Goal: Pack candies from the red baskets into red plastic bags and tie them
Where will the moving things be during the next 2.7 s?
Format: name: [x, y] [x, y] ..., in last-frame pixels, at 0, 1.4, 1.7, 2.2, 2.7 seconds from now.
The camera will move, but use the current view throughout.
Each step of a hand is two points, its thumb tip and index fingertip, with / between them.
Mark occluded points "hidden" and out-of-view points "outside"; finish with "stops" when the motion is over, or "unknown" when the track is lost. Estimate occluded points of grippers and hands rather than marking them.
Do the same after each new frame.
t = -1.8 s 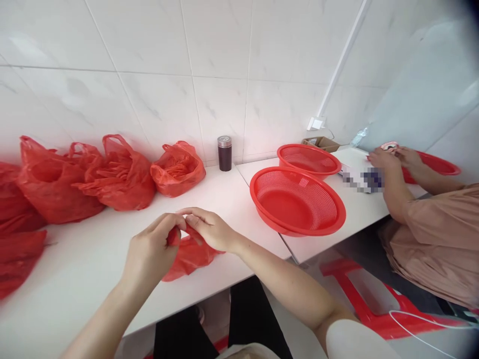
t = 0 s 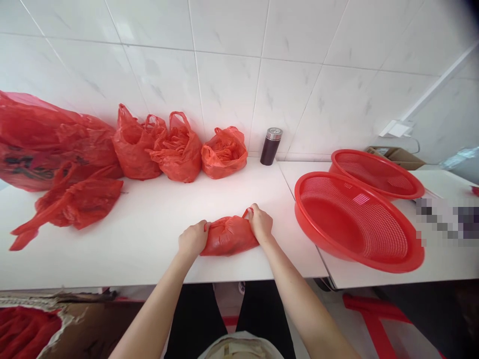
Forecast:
red plastic bag: [228, 236] [230, 230] [230, 229] [226, 223] [115, 202]
left hand: [207, 224]/[207, 232] [200, 226]/[202, 236] [197, 227]/[198, 230] [221, 213]/[218, 218] [120, 184]/[118, 188]
right hand: [250, 209]/[250, 213] [259, 203]/[257, 205] [258, 198]/[257, 203] [270, 194]/[268, 195] [257, 214]/[256, 215]

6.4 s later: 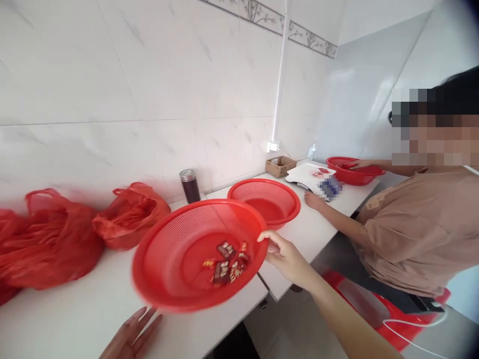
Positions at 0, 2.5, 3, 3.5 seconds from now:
red plastic bag: hidden [101, 297] outside outside
red plastic basket: [201, 254] [207, 241] stops
right hand: [261, 253]/[260, 245] [120, 245]/[120, 244] [171, 280]/[168, 279] [209, 272]/[207, 267]

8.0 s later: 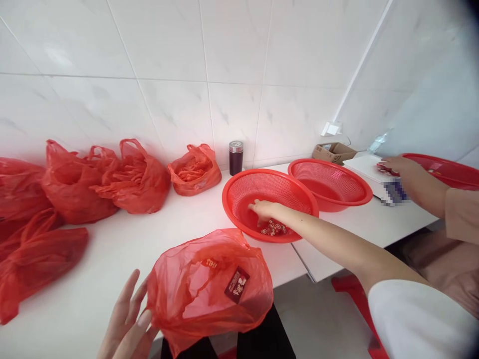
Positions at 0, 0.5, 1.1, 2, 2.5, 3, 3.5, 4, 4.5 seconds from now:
red plastic bag: [210, 287] [210, 286] [211, 284] [213, 275] [205, 288] [187, 300] [164, 294] [171, 289] [138, 305]
red patterned candy packet: [269, 229] [266, 229] [211, 271] [209, 272] [209, 272] [209, 272] hidden hidden hidden
dark red candy packet: hidden hidden [265, 211] [272, 211] [261, 199] [191, 281] hidden hidden hidden
right hand: [259, 228]/[248, 210] [270, 236]/[261, 225] [209, 275]/[208, 265] [275, 226]/[270, 217] [258, 212]/[256, 203] [213, 263]/[206, 248] [252, 228]/[247, 226] [199, 175]/[205, 171] [131, 212]/[127, 210]

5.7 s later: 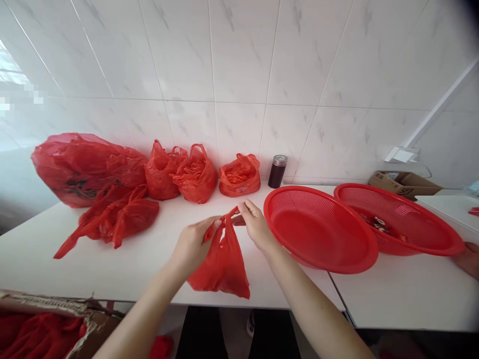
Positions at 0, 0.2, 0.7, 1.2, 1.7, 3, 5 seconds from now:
red plastic basket: [397, 220] [397, 220] [397, 220] [397, 220] [397, 220] [397, 220] [428, 195]
left hand: [217, 227]/[227, 221] [206, 261]/[214, 257] [190, 254]/[198, 262] [194, 253]/[199, 262] [192, 261]/[195, 262] [209, 243]/[209, 236] unknown
right hand: [237, 203]/[235, 213] [239, 210]/[239, 216] [229, 234]/[229, 240] [222, 228]/[225, 236] [233, 231]/[233, 235] [243, 220]/[239, 222] [416, 229]/[433, 229]

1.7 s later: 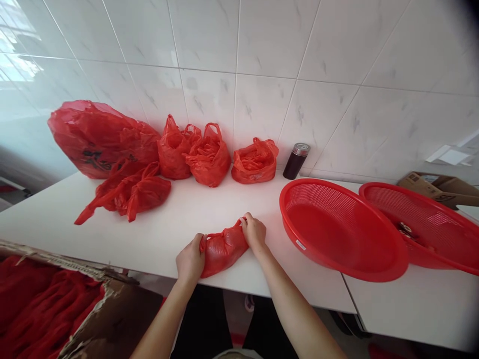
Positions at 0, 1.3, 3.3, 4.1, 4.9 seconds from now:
red plastic bag: [222, 250] [232, 242] hidden [173, 193] [173, 193]
red plastic basket: [427, 225] [427, 225] outside [322, 208] [307, 228]
red plastic basket: [343, 229] [343, 229] hidden [410, 216] [410, 216]
left hand: [202, 243]/[205, 243] [221, 229]/[221, 221] unknown
right hand: [244, 219]/[243, 223] [257, 209]/[251, 210] [464, 245]/outside [390, 290]/[410, 283] [348, 301]/[340, 281]

